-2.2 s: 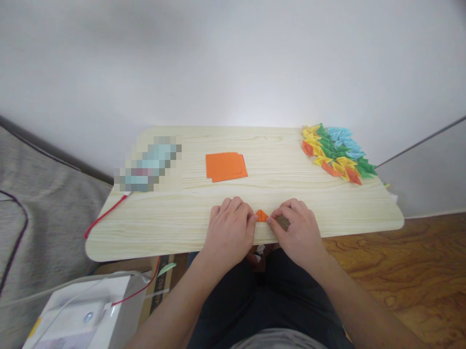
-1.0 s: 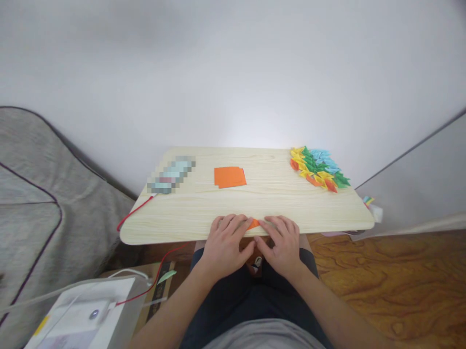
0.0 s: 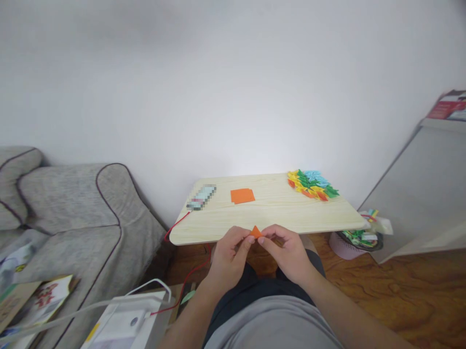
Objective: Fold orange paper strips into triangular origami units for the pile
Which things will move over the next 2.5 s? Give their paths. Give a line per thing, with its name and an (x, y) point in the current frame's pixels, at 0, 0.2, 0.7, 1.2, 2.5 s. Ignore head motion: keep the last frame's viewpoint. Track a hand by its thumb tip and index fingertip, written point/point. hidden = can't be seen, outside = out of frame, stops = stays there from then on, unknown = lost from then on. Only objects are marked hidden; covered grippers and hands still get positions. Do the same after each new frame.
small orange origami piece: (256, 233) (254, 233) (258, 228) (260, 205) (260, 206)
left hand: (253, 239)/(258, 242) (252, 237)/(260, 244) (255, 227)/(258, 239) (257, 204)/(257, 215) (261, 206)/(261, 201)
right hand: (260, 238)/(259, 239) (261, 234)/(258, 243) (264, 225)/(260, 234) (264, 203)/(261, 208) (261, 207)/(257, 206)

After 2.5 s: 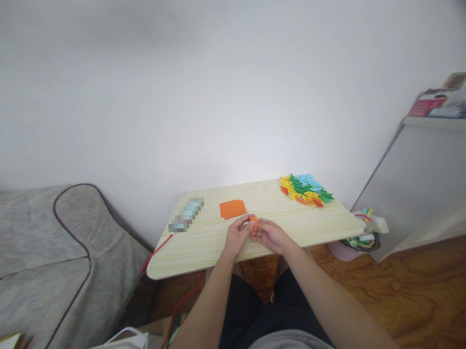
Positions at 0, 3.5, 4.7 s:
left hand: (253, 222)/(253, 215) (249, 222)/(248, 216) (252, 232)/(253, 225)
right hand: (254, 222)/(249, 221) (253, 230)/(253, 226) (252, 231)/(251, 227)

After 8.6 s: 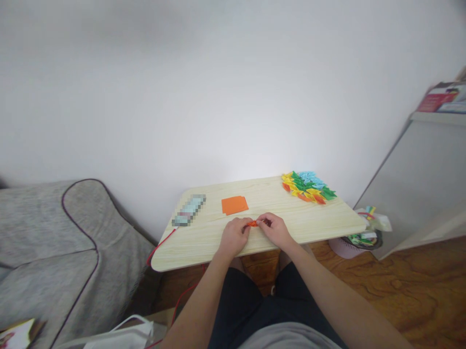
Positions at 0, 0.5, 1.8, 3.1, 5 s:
small orange origami piece: (253, 223) (253, 225) (257, 225) (257, 224) (334, 205)
right hand: (256, 223)/(256, 218) (255, 224)/(255, 219) (262, 224)/(262, 219) (262, 225)/(262, 221) (339, 201)/(341, 197)

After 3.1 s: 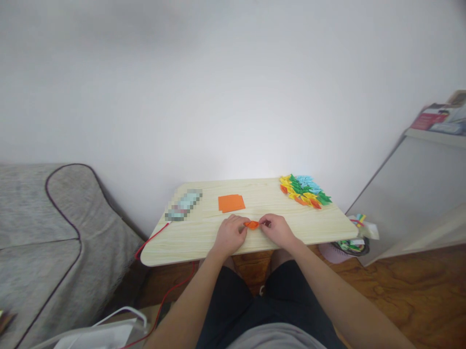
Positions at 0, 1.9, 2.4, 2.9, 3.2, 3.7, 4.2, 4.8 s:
small orange origami piece: (253, 224) (329, 210) (327, 209) stops
orange paper sheet: (232, 203) (232, 203) (233, 200) (231, 199) (231, 199) (232, 199) (250, 223) (251, 226)
right hand: (258, 225)/(258, 221) (334, 207)/(336, 204) unknown

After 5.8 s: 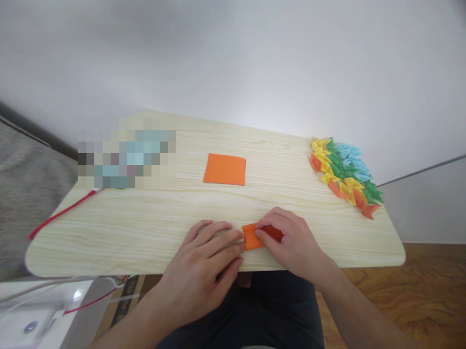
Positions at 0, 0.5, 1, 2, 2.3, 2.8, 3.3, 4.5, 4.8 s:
left hand: (238, 258)/(253, 250) (233, 255)/(250, 240) (234, 256)/(250, 239) (237, 258)/(252, 246) (237, 257)/(252, 247) (236, 256)/(251, 248) (241, 251)/(252, 246) (252, 247)/(250, 245) (251, 250)/(251, 248)
right hand: (260, 231)/(258, 233) (257, 229)/(255, 231) (256, 228)/(254, 231) (269, 224)/(266, 214) (269, 224)/(266, 216) (270, 225)/(268, 217) (269, 225)/(267, 212) (272, 238)/(269, 227) (280, 240)/(275, 230)

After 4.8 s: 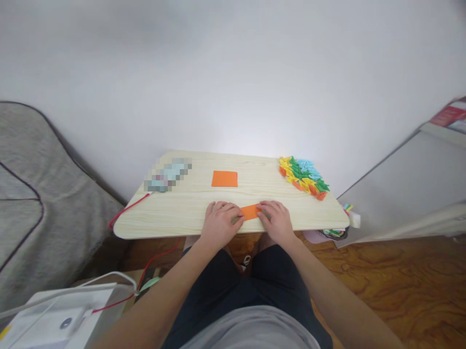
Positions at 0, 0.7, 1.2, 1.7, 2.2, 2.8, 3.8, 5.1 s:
orange paper sheet: (249, 212) (252, 215) (251, 217) (252, 220) (253, 197) (257, 130) (260, 130) (260, 118)
left hand: (243, 217)/(243, 218) (247, 225)/(253, 222) (248, 235)/(254, 228) (248, 234)/(254, 232) (254, 187)/(253, 180) (253, 118)/(251, 124) (255, 127)/(254, 136) (255, 116)/(252, 121)
right hand: (261, 213)/(258, 208) (261, 213)/(261, 209) (259, 214)/(260, 210) (258, 220)/(256, 214) (252, 190)/(252, 189) (266, 123)/(263, 131) (258, 123)/(260, 128) (256, 128)/(255, 120)

